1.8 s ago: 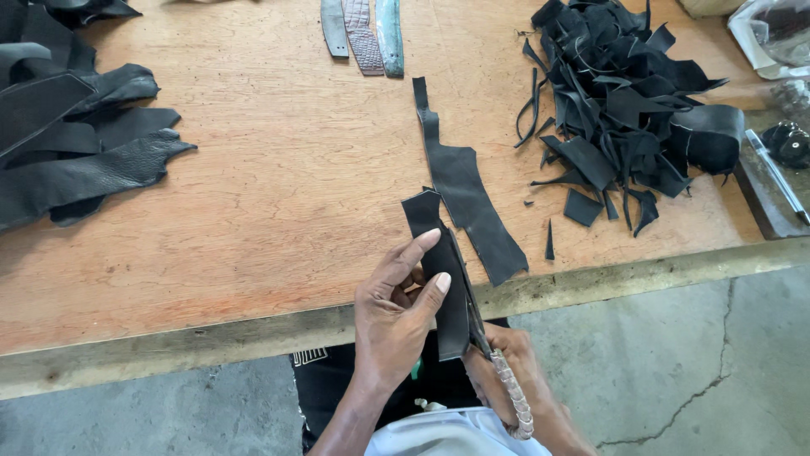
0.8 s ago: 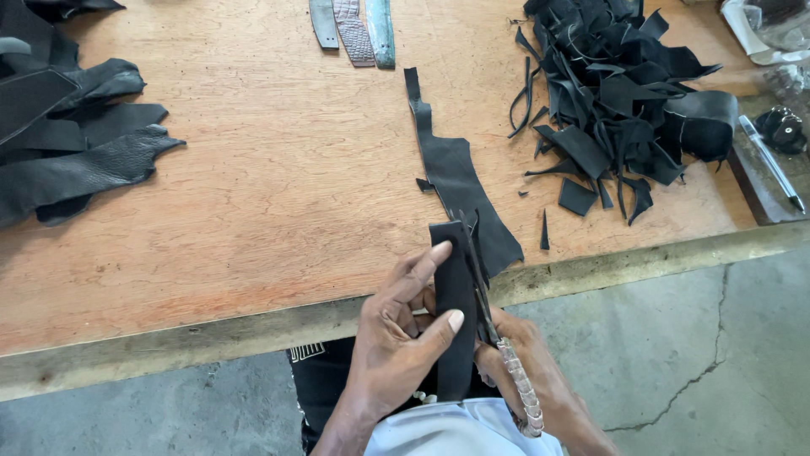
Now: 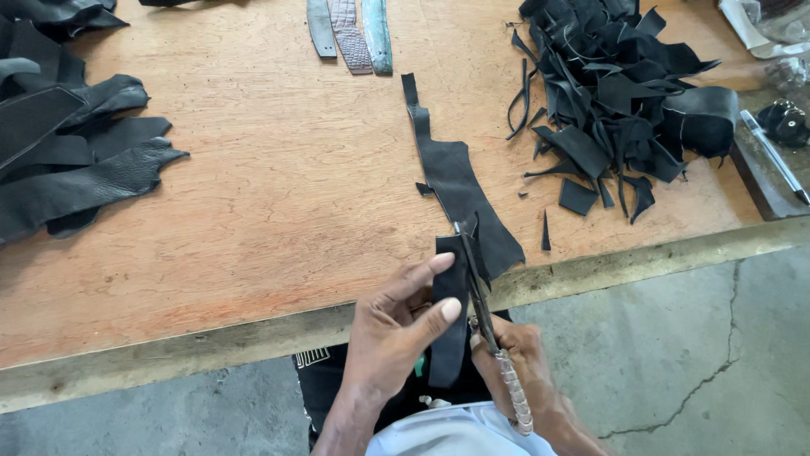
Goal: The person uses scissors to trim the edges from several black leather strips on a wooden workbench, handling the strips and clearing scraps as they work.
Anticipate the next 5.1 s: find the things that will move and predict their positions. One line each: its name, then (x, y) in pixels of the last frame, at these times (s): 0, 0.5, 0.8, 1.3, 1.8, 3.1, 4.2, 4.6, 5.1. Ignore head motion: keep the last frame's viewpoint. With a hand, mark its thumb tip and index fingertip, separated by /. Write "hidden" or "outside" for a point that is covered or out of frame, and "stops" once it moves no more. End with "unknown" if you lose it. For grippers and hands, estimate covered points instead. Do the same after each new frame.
large scissors with wrapped handles: (483, 319) (475, 314) (474, 308) (471, 313) (470, 315) (563, 227) (544, 229) (553, 218) (565, 243)
narrow black leather strip: (449, 304) (441, 292) (422, 281) (420, 285) (419, 288) (335, 232) (337, 221) hidden hidden
wide irregular black leather strip: (461, 191) (461, 191) (461, 191) (461, 191) (461, 191) (461, 191) (461, 191) (461, 191) (466, 165)
left hand: (457, 309)/(448, 259) (444, 290)/(439, 259) (439, 263)/(442, 271) (437, 271)/(441, 276) (436, 273)/(441, 278) (305, 227)/(299, 178) (338, 205)/(331, 153) (369, 146)/(365, 149) (466, 127)/(454, 117)
right hand: (475, 341)/(486, 354) (467, 343)/(480, 351) (466, 354)/(480, 360) (465, 350)/(482, 356) (468, 351)/(484, 362) (539, 254)/(545, 284) (530, 258)/(545, 286) (537, 252)/(551, 278) (541, 269)/(546, 295)

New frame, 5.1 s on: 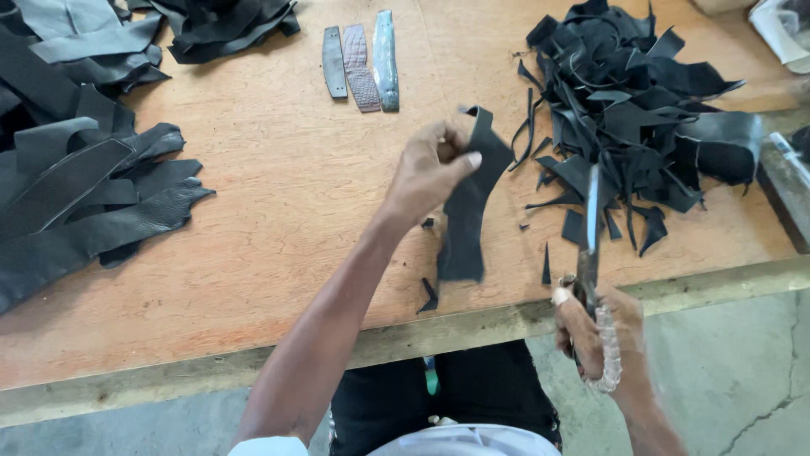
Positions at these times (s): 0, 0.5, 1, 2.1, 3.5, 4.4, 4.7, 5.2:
large scissors with wrapped handles: (587, 270) (526, 335) (498, 326) (504, 320) (535, 335) (468, 376) (494, 352) (499, 333)
wide irregular black leather strip: (467, 203) (432, 273) (410, 296) (403, 278) (283, 261) (366, 230) (399, 232) (407, 240)
left hand: (481, 156)/(469, 147) (470, 244)/(476, 242) (455, 260)/(459, 256) (421, 232)/(430, 222) (256, 270)/(227, 279) (388, 249)/(383, 228) (437, 264)/(421, 222) (455, 279)/(437, 233)
right hand: (563, 297)/(568, 324) (514, 369)/(518, 378) (490, 362)/(502, 368) (495, 355)/(507, 370) (513, 369)/(526, 393) (462, 413)/(469, 431) (485, 392)/(488, 406) (485, 364)/(503, 378)

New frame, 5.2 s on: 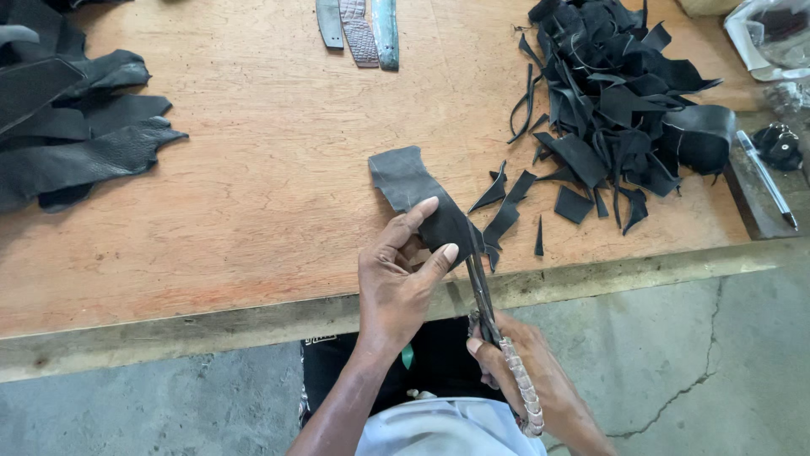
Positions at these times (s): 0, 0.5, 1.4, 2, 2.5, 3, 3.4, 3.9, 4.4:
large scissors with wrapped handles: (485, 310) (487, 310) (486, 312) (490, 306) (488, 311) (494, 304) (522, 281) (497, 324) (492, 313)
wide irregular black leather strip: (425, 204) (423, 202) (429, 208) (441, 225) (440, 227) (448, 235) (454, 256) (450, 267) (453, 270)
left hand: (452, 253)/(435, 204) (454, 248)/(440, 200) (454, 256)/(437, 203) (459, 270)/(445, 217) (458, 270)/(444, 216) (466, 285)/(455, 228) (471, 298)/(455, 239) (459, 269)/(446, 227) (464, 279)/(455, 234)
right hand: (471, 340)/(486, 354) (472, 339)/(485, 355) (474, 342)/(488, 365) (477, 334)/(486, 351) (479, 343)/(485, 359) (479, 330)/(493, 348) (487, 316)/(485, 331) (492, 366)/(497, 373) (487, 344)/(495, 353)

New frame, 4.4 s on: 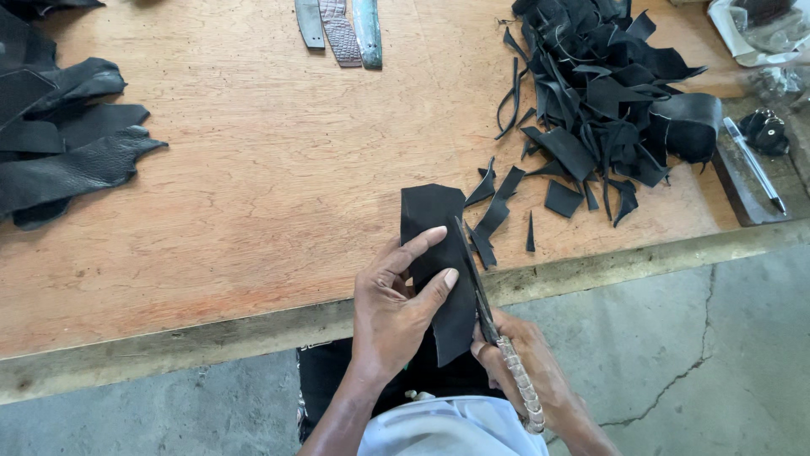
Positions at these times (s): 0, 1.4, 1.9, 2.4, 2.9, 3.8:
large scissors with wrapped handles: (483, 310) (480, 307) (480, 298) (481, 299) (490, 285) (460, 325)
wide irregular black leather strip: (442, 270) (446, 287) (447, 287) (448, 289) (453, 287) (364, 225)
left hand: (453, 278)/(443, 233) (455, 293)/(450, 250) (453, 290)/(445, 239) (458, 295)/(448, 236) (456, 284)/(456, 248) (381, 244)/(368, 209)
right hand: (479, 341)/(488, 351) (476, 345)/(485, 353) (467, 333)/(470, 342) (470, 332)/(471, 344) (474, 321)/(488, 344) (454, 359)/(463, 372)

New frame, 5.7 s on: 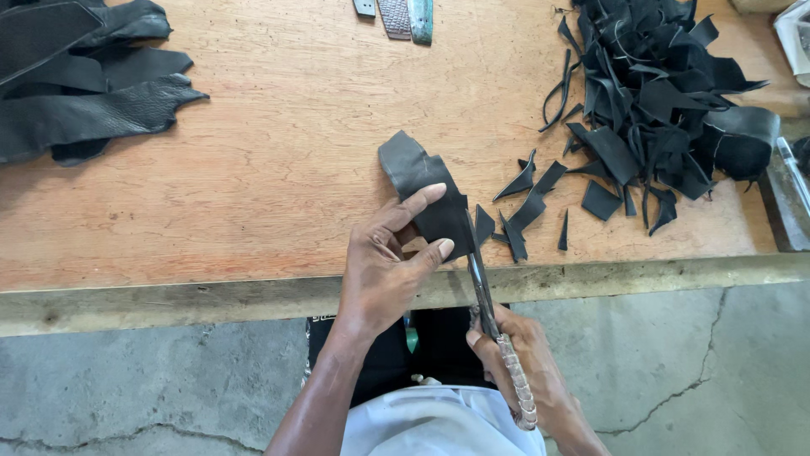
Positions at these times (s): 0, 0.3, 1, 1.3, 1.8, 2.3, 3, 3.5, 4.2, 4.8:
large scissors with wrapped handles: (482, 298) (483, 296) (484, 299) (486, 303) (493, 299) (493, 297) (502, 299) (501, 293) (497, 303) (504, 291)
wide irregular black leather strip: (429, 198) (430, 190) (433, 191) (442, 195) (455, 213) (454, 215) (472, 226) (469, 222) (465, 233) (475, 235)
left hand: (454, 249)/(441, 192) (452, 243)/(437, 190) (451, 244)/(440, 190) (458, 244)/(446, 190) (474, 262)/(463, 204) (468, 263)/(462, 207) (471, 263)/(461, 213) (472, 265)/(465, 210) (467, 262)/(461, 210) (476, 273)/(474, 218)
right hand: (472, 333)/(483, 347) (475, 330)/(479, 344) (483, 336)/(481, 347) (480, 340)/(479, 355) (477, 331)/(484, 343) (486, 333)/(489, 349) (479, 329)/(489, 344) (488, 328)/(490, 337) (486, 338)/(496, 358) (492, 332)/(495, 344)

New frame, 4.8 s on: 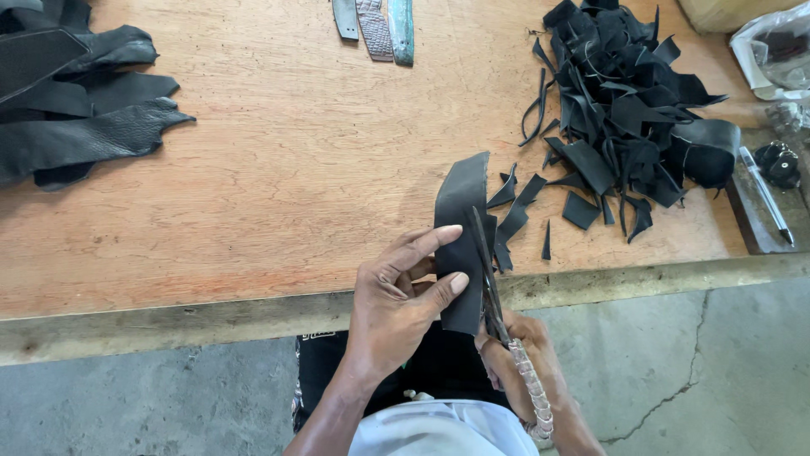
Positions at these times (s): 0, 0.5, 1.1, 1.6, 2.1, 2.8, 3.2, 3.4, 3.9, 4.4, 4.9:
large scissors with wrapped handles: (491, 299) (490, 309) (495, 301) (495, 299) (506, 287) (508, 285) (511, 284) (510, 284) (510, 283) (507, 290) (519, 289)
wide irregular black leather strip: (461, 246) (459, 250) (466, 259) (469, 260) (478, 259) (482, 253) (485, 253) (486, 252) (483, 252) (482, 259) (492, 268)
left hand: (463, 282)/(459, 229) (452, 257)/(437, 224) (460, 243)/(466, 233) (464, 247)/(466, 244) (465, 244)/(444, 242) (475, 253)/(468, 219) (476, 255)/(464, 221) (477, 254)/(463, 219) (476, 250)/(463, 216) (475, 246)/(469, 208) (488, 251)/(482, 211)
right hand: (481, 340)/(485, 351) (482, 349)/(488, 360) (474, 331)/(485, 350) (476, 330)/(483, 346) (478, 330)/(490, 345) (479, 328)/(488, 346) (478, 327)/(488, 344) (478, 325)/(489, 344) (486, 324)/(492, 345) (487, 338)/(492, 344) (507, 324)/(498, 313)

